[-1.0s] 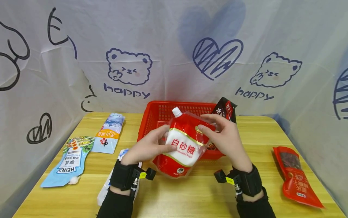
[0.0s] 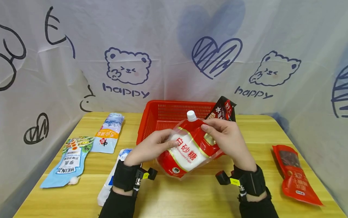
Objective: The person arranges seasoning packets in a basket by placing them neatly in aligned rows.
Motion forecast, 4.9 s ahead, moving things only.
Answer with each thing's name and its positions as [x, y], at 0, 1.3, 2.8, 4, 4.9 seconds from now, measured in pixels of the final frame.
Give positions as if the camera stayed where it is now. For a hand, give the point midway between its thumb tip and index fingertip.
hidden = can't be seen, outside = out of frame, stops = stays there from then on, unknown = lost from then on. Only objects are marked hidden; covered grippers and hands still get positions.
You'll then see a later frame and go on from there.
red and white spouted sugar pouch: [189, 148] [200, 115] [202, 121] stops
left hand: [180, 139] [173, 143] [172, 148] stops
right hand: [199, 125] [208, 97] [205, 104] [222, 95] [270, 132]

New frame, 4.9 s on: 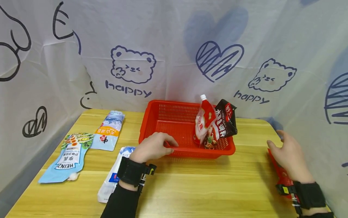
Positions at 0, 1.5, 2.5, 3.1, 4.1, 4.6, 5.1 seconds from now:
red dried chili packet: [282, 173] [281, 172] [267, 159] [250, 150] [195, 142] [199, 139] [199, 139]
left hand: [174, 147] [175, 147] [175, 147] [175, 147] [174, 146] [177, 136] [187, 144]
right hand: [267, 134] [274, 152] [264, 136] [248, 127] [193, 121] [196, 120] [198, 119]

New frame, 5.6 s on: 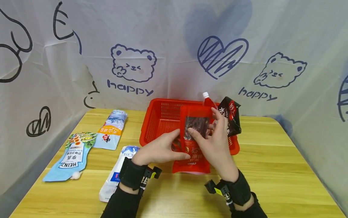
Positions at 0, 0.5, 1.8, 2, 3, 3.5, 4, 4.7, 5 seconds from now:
red dried chili packet: [194, 139] [187, 128] [184, 134] [181, 140] [181, 127] [182, 126] [187, 130] [189, 124] [190, 122]
left hand: [188, 145] [183, 134] [164, 114] [166, 117] [154, 110] [154, 109] [165, 122] stops
right hand: [198, 119] [196, 119] [189, 132] [187, 136] [204, 115] [199, 120] [203, 121] [207, 118] [207, 117]

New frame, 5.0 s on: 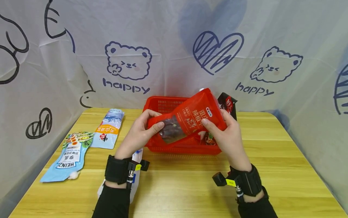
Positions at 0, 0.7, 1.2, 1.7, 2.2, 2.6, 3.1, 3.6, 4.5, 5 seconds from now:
red dried chili packet: [186, 119] [188, 125] [183, 131] [182, 129] [185, 125] [193, 108] [184, 111] [185, 116] [188, 118] [188, 119]
left hand: [162, 120] [170, 127] [174, 131] [173, 128] [171, 122] [161, 118] [167, 131] [168, 141] [168, 143] [168, 144]
right hand: [204, 114] [201, 116] [194, 121] [193, 121] [195, 118] [198, 108] [185, 110] [183, 115] [187, 114] [191, 117]

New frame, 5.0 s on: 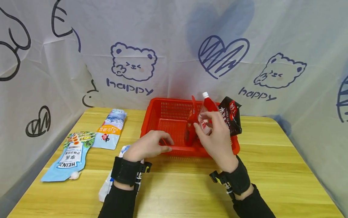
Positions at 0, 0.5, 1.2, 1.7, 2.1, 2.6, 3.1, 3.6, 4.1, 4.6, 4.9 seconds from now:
white and blue salt packet: [108, 183] [108, 183] [108, 183] [108, 183] [108, 183] [126, 177] [124, 175] [116, 165] [117, 147] [148, 136] [164, 137]
left hand: [171, 146] [172, 147] [166, 136] [136, 134] [125, 148] [128, 156] [123, 151] [114, 140] [109, 122] [138, 113] [155, 115]
right hand: [195, 120] [186, 146] [186, 148] [185, 148] [185, 148] [185, 148] [185, 148] [185, 148] [185, 148] [184, 146] [185, 132]

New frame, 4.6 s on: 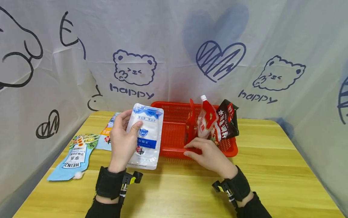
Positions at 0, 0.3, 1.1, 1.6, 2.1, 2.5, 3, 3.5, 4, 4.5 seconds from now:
white and blue salt packet: [144, 137] [157, 137] [174, 147] [174, 144] [174, 142] [172, 144] [170, 153] [171, 152] [174, 139] [173, 137]
left hand: [137, 116] [153, 117] [177, 129] [174, 130] [169, 134] [169, 135] [172, 143] [171, 140] [162, 125] [163, 129]
right hand: [182, 148] [182, 134] [186, 128] [189, 126] [191, 127] [188, 130] [183, 146] [185, 143] [190, 135] [189, 134]

